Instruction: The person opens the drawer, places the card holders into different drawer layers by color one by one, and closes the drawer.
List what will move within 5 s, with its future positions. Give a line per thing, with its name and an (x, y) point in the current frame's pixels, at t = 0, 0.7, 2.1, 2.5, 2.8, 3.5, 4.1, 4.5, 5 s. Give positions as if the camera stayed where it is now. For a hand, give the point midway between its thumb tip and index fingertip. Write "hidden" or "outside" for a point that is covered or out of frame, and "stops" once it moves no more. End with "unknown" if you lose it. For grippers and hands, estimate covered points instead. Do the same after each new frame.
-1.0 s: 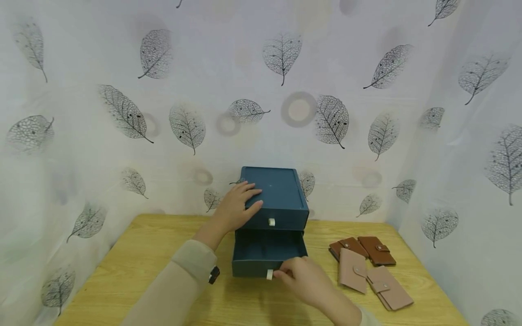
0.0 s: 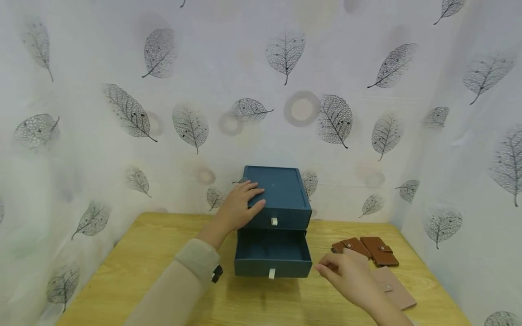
pink card holder: (356, 259) (356, 259) (350, 269) (350, 267) (351, 267) (350, 267) (348, 268) (347, 269) (350, 263)
right hand: (314, 272) (339, 257) (351, 254) (348, 261) (345, 265) (349, 263) (348, 266) (345, 263) (349, 256)

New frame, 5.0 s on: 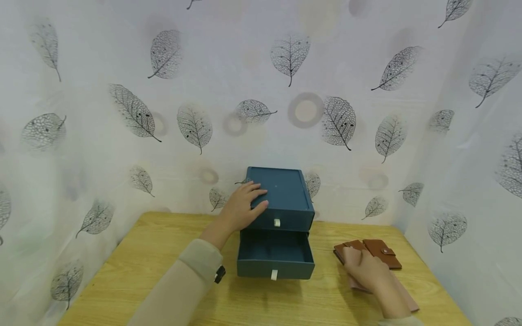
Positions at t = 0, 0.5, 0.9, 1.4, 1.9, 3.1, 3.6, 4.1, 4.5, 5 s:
pink card holder: (353, 264) (354, 259) (354, 253) (356, 245) (355, 236) (325, 228) (312, 229) (305, 232) (299, 235) (295, 240)
right hand: (352, 258) (356, 252) (356, 247) (357, 237) (355, 227) (324, 224) (309, 227) (300, 230) (294, 235) (292, 241)

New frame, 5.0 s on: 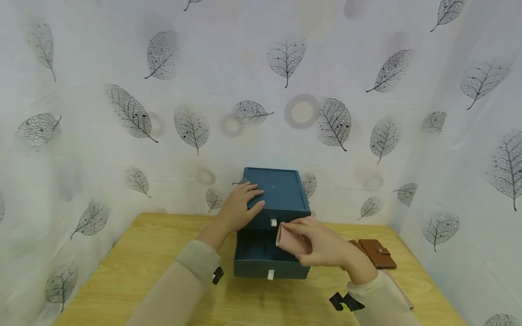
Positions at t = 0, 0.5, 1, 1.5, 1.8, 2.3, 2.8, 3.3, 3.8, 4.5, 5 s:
pink card holder: (291, 240) (284, 243) (276, 246) (272, 252) stops
right hand: (288, 240) (281, 244) (273, 246) (274, 243) (274, 244) (276, 246) (281, 249) (290, 250) (302, 253) (320, 254) (332, 253)

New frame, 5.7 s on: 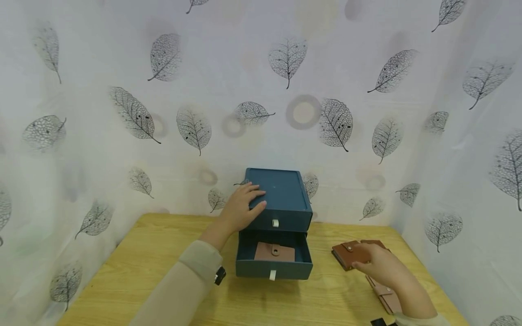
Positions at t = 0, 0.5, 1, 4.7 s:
right hand: (351, 256) (361, 262) (367, 268) unknown

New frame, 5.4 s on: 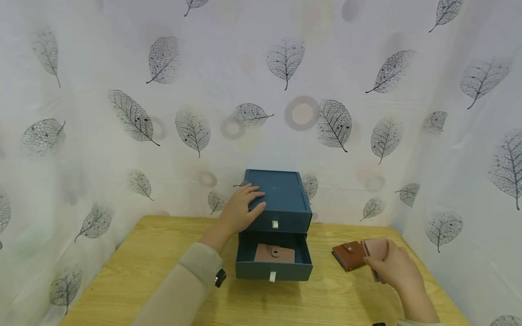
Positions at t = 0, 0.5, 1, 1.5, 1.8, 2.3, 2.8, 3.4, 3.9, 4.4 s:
pink card holder: (377, 256) (371, 244) (368, 235) (362, 230) (357, 228) (343, 227) (331, 227) (320, 228) (310, 232) (300, 235)
right hand: (376, 250) (371, 238) (368, 230) (362, 225) (357, 224) (343, 225) (332, 226) (321, 229) (308, 233) (296, 235)

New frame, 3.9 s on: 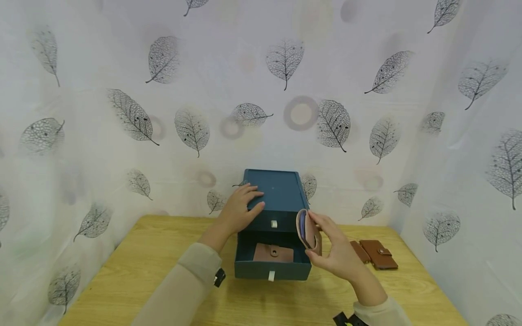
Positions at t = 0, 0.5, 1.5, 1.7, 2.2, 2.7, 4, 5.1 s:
pink card holder: (309, 232) (299, 235) (286, 243) (284, 244) (280, 244) (277, 246) (278, 249) (279, 250)
right hand: (307, 232) (295, 235) (282, 245) (281, 246) (276, 245) (273, 247) (278, 248) (282, 260)

